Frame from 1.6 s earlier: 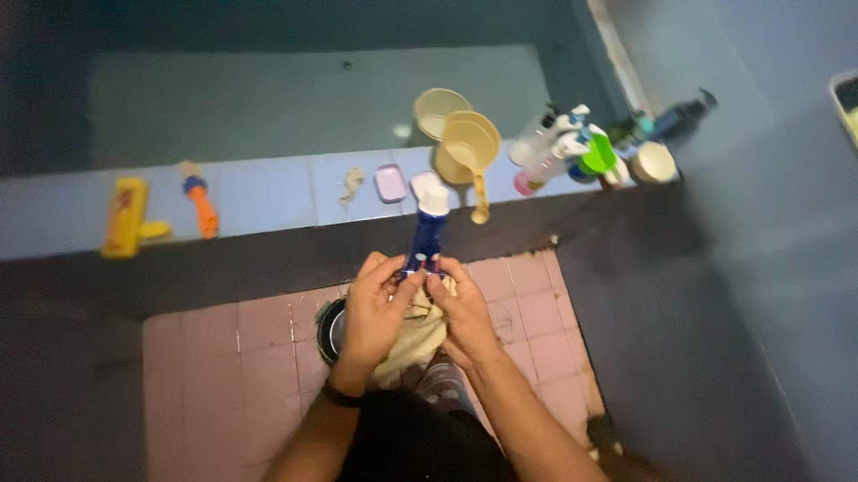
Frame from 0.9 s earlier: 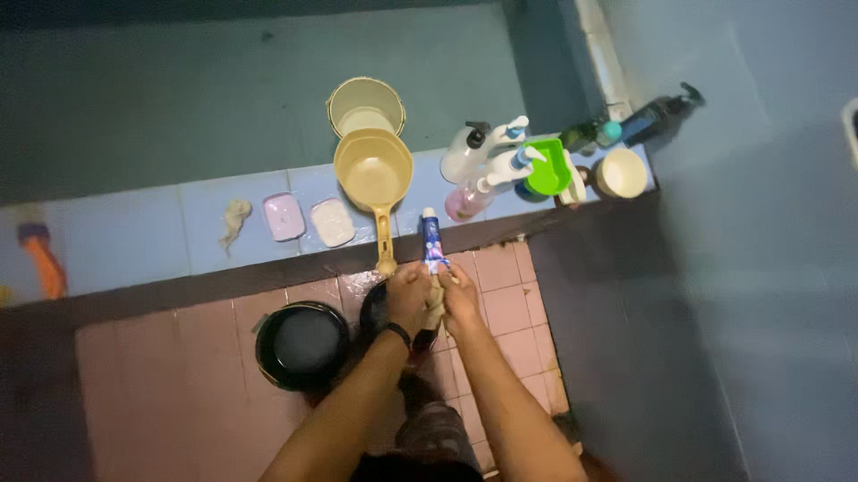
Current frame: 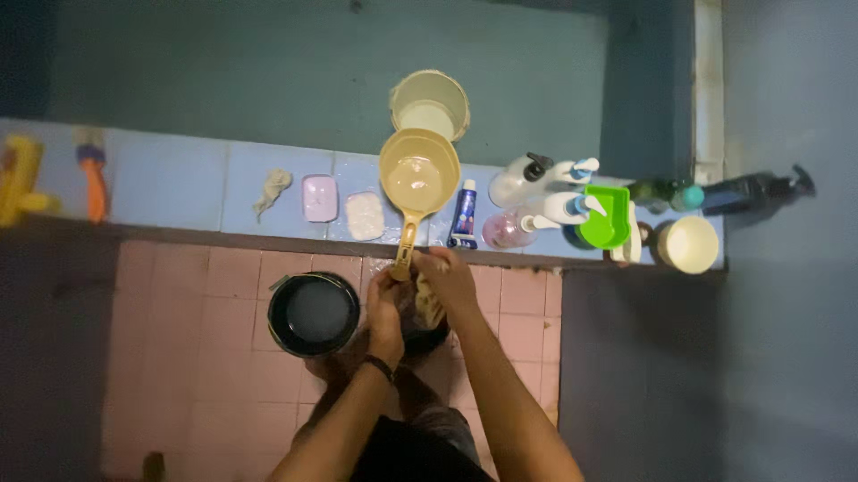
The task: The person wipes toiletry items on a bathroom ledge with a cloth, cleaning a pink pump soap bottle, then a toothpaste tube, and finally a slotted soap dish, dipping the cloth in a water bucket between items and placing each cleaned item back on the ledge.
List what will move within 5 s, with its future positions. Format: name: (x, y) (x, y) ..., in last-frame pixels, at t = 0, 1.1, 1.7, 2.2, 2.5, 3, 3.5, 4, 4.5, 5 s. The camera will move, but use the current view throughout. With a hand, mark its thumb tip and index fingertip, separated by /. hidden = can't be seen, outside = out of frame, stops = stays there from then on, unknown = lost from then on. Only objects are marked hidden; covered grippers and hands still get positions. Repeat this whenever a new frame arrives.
yellow water dipper: (418, 178) (12, 131) outside outside outside outside stops
pale yellow cloth: (426, 303) (121, 261) (1, 237) outside (19, 236) outside outside outside outside outside
left hand: (398, 281)/(398, 267) (138, 199)/(120, 174) outside outside (4, 185)/outside outside outside outside outside outside
right hand: (425, 259)/(431, 255) (146, 215)/(150, 212) (27, 202)/(27, 191) (19, 213)/(23, 203) (66, 210)/(78, 203) outside outside outside outside outside

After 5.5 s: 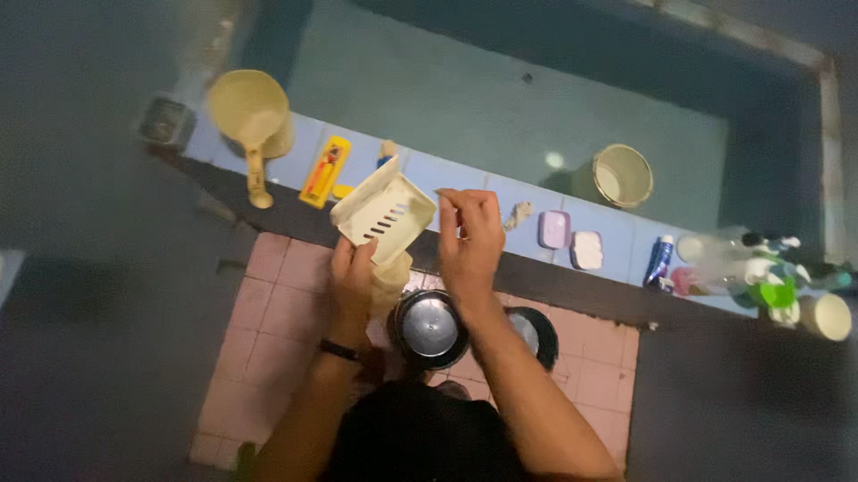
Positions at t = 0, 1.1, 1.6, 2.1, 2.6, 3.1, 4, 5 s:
pale yellow cloth: (389, 285) (441, 307) (507, 346) (509, 341) (486, 213) (478, 217) stops
cream slotted soap dish: (383, 216) (458, 245) (502, 272) (506, 310) (437, 291) (528, 281) (656, 361) outside
green and white VC sachet: (444, 194) hidden (454, 209) stops
small grey scrubbing rag: (517, 214) (517, 214) (517, 214) (517, 214) (517, 214) (547, 231) (633, 365) (751, 436)
left hand: (370, 242)/(372, 221) (427, 266)/(432, 251) (458, 263)/(463, 260) (469, 294)/(474, 284) (406, 303)/(410, 292) (487, 298)/(488, 281) (538, 311)/(586, 304) (658, 405)/(692, 364)
right hand: (441, 204)/(442, 193) (523, 247)/(504, 239) (513, 342)/(517, 327) (489, 340)/(498, 320) (477, 212)/(489, 206) (544, 241)/(547, 225) (607, 358)/(607, 346) (696, 405)/(701, 394)

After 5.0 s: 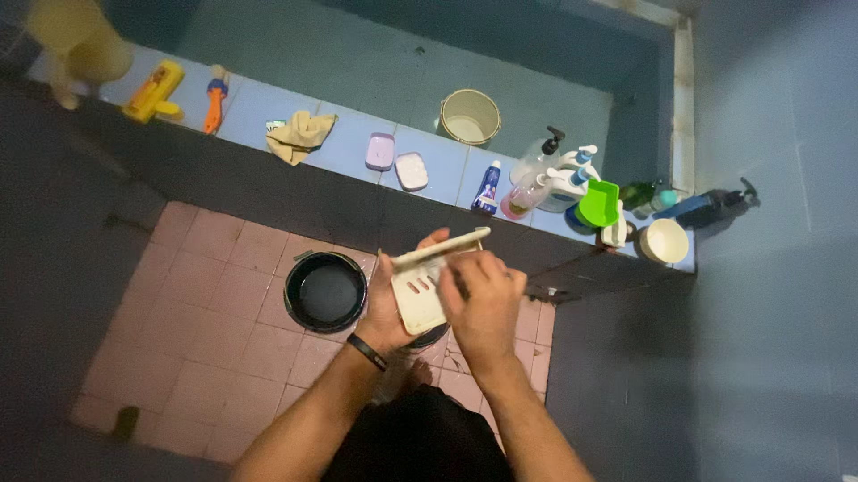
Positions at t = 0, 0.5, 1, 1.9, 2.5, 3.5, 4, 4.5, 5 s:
cream slotted soap dish: (430, 280) (413, 270) (406, 262) (367, 249) (372, 266) (376, 261) (355, 240) (382, 246) (398, 244)
small grey scrubbing rag: (444, 274) (410, 259) (383, 263) (354, 282) (381, 264) (398, 254) (419, 187) (361, 227) (361, 237)
left hand: (378, 259)/(444, 239) (370, 233)/(420, 235) (377, 226)/(421, 233) (332, 234)/(378, 209) (343, 241)/(385, 225) (336, 233)/(382, 229) (311, 220)/(363, 216) (349, 218)/(391, 213) (349, 217)/(402, 219)
right hand: (440, 274)/(446, 264) (428, 263)/(428, 254) (397, 276)/(398, 263) (366, 299)/(372, 278) (399, 279)/(394, 262) (418, 268)/(416, 256) (423, 192)/(426, 184) (380, 235)/(382, 225) (369, 252)/(371, 239)

